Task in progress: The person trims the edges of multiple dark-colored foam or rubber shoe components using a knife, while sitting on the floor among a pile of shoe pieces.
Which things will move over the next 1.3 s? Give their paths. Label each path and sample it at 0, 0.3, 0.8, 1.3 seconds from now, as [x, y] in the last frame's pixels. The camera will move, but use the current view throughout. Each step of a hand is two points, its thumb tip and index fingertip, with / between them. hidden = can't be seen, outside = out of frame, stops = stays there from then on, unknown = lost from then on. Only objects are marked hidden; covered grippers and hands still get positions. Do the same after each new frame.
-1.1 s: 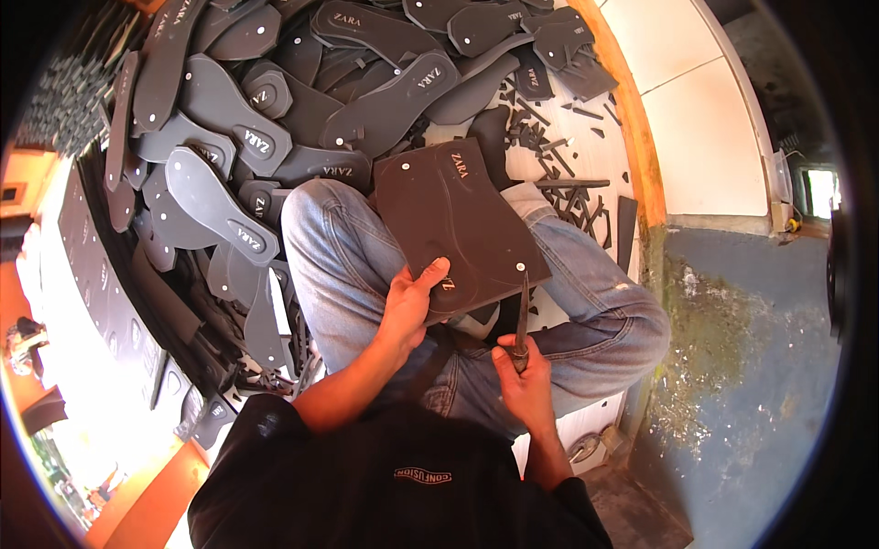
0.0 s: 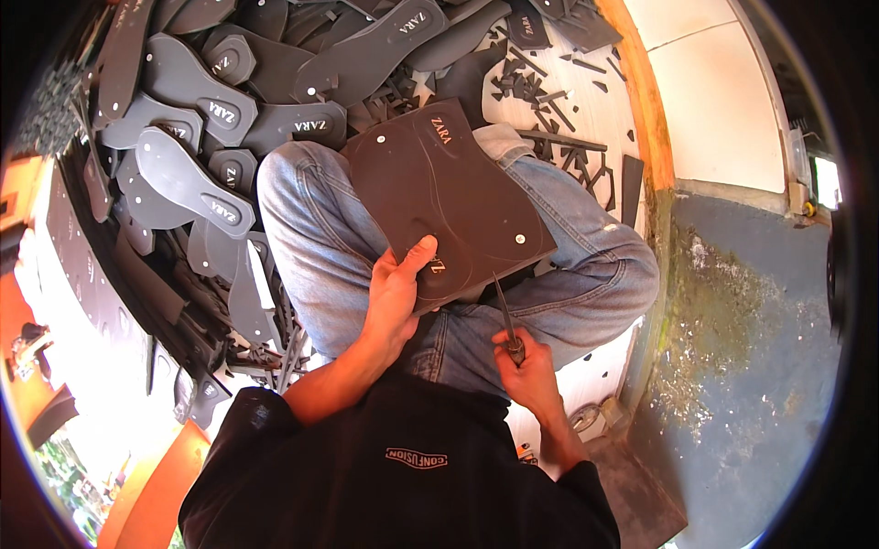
right hand: [501, 350]/[500, 343] [500, 350]/[498, 344] [496, 340]/[494, 338] [499, 323]/[496, 324]

